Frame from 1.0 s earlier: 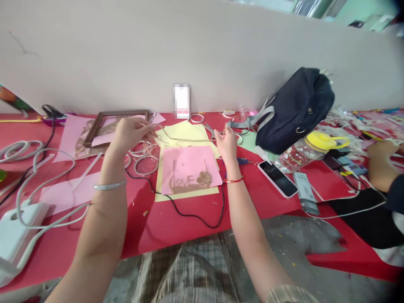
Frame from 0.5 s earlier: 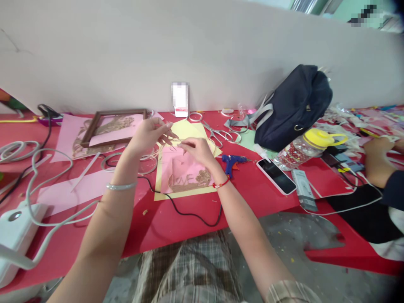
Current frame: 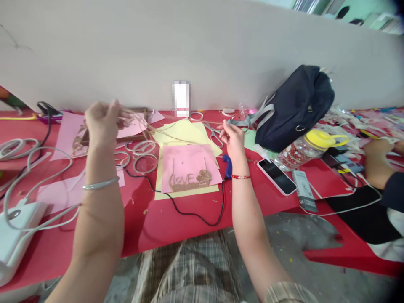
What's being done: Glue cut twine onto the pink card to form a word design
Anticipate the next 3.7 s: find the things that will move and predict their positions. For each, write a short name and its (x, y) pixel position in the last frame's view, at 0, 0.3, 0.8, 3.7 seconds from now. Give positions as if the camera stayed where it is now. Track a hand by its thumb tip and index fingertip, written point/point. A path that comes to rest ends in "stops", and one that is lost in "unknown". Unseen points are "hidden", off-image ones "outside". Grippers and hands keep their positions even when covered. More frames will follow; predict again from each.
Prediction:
grey-handled scissors: (215, 133) (215, 133) hidden (185, 150)
long jute twine: (138, 128) (164, 152) (178, 154) (152, 148)
left hand: (118, 105)/(120, 112) (78, 98)/(102, 110) (188, 132)/(185, 141) (162, 114)/(159, 126)
right hand: (224, 118)/(219, 130) (223, 117)/(218, 129) (210, 121)/(208, 134) (179, 145)/(178, 165)

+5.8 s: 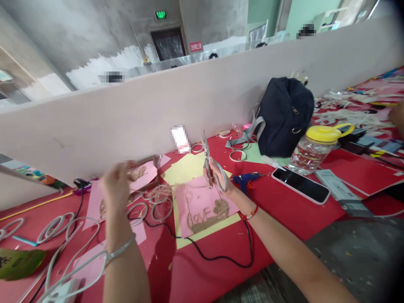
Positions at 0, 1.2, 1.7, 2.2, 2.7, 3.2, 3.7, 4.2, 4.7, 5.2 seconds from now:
grey-handled scissors: hidden (224, 157) (223, 158) (211, 163) (205, 171) (210, 164) (194, 179) (202, 186) (197, 193) (206, 179)
long jute twine: hidden (152, 200) (152, 199) (154, 197) (154, 200) (151, 203) (148, 205) stops

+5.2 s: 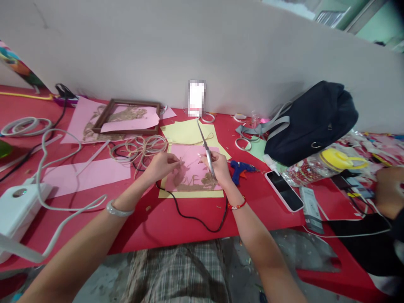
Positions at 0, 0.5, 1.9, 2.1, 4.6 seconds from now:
grey-handled scissors: (207, 150) (212, 150) (229, 146) (230, 145) (237, 138)
long jute twine: (139, 149) (139, 149) (151, 147) (150, 146) (136, 147)
left hand: (184, 163)/(180, 168) (185, 168)/(180, 173) (158, 137)/(149, 138) unknown
right hand: (197, 156)/(201, 160) (201, 151)/(209, 160) (223, 137)/(215, 150) (221, 139)/(214, 150) (221, 139)/(222, 143)

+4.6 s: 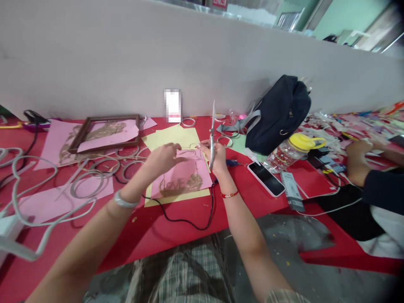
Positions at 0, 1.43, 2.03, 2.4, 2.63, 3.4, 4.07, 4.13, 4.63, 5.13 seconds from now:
grey-handled scissors: (212, 138) (195, 158) (196, 161) (189, 164) (182, 168) (176, 169) (177, 168) (177, 168) (186, 159) (213, 140)
left hand: (182, 157)/(178, 153) (157, 171)/(145, 179) (151, 177)/(141, 184) (151, 177)/(141, 183) (151, 171)/(139, 178) (150, 160)/(142, 170) (150, 160)/(140, 170) (148, 160)/(137, 170) (171, 162)/(171, 150) (188, 168)/(185, 166)
right hand: (197, 141)/(200, 144) (195, 169)/(201, 165) (196, 170)/(203, 169) unknown

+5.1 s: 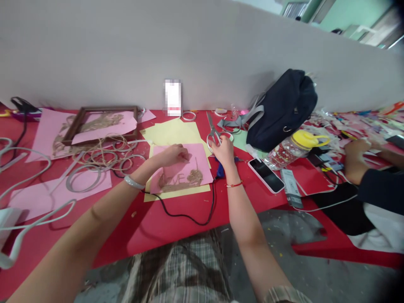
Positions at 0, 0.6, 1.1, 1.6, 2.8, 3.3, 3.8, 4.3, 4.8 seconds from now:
grey-handled scissors: (215, 135) (215, 140) (215, 140) (215, 140) (215, 140) (213, 138) (210, 148) (204, 169) (196, 166)
short piece of jute twine: (188, 160) (185, 140) (171, 159) (172, 166) (184, 169) (179, 161) (173, 149) (173, 149) (174, 153)
left hand: (189, 163)/(186, 161) (184, 131)/(182, 130) (171, 155)/(167, 156) (162, 163)/(160, 165) (168, 170)/(167, 172) (167, 164)/(166, 161) (162, 157)/(162, 157) (163, 157)/(163, 157) (165, 159)/(165, 160)
right hand: (210, 141)/(216, 140) (192, 142)/(188, 147) (174, 165)/(174, 158) (179, 168)/(183, 174) (196, 167)/(196, 169) (211, 147)/(216, 145) unknown

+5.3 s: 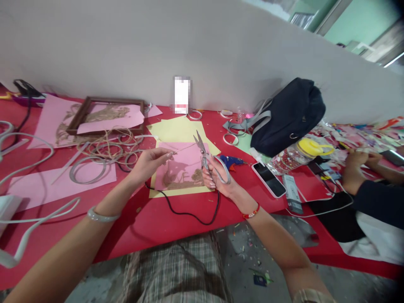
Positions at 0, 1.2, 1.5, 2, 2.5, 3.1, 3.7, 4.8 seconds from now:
grey-handled scissors: (208, 158) (214, 132) (219, 133) stops
short piece of jute twine: (184, 148) (178, 126) (185, 171) (178, 164) (180, 168) (187, 168) (167, 147) (167, 153)
blue hot glue gun: (230, 162) (230, 162) (230, 162) (230, 162) (230, 162) (230, 162) (232, 164) (148, 175)
left hand: (176, 155)/(174, 156) (173, 134)/(173, 133) (180, 169)/(180, 170) (171, 161)/(171, 162) (175, 168)/(175, 168) (176, 169)/(175, 170) (163, 155)/(160, 152) (156, 165)/(161, 161)
right hand: (207, 152)/(208, 173) (210, 134)/(217, 143) (218, 136)/(219, 132) (186, 166)/(185, 168) (183, 168)/(183, 170) (200, 164)/(200, 165) (226, 168)/(235, 165) (183, 166)/(181, 180)

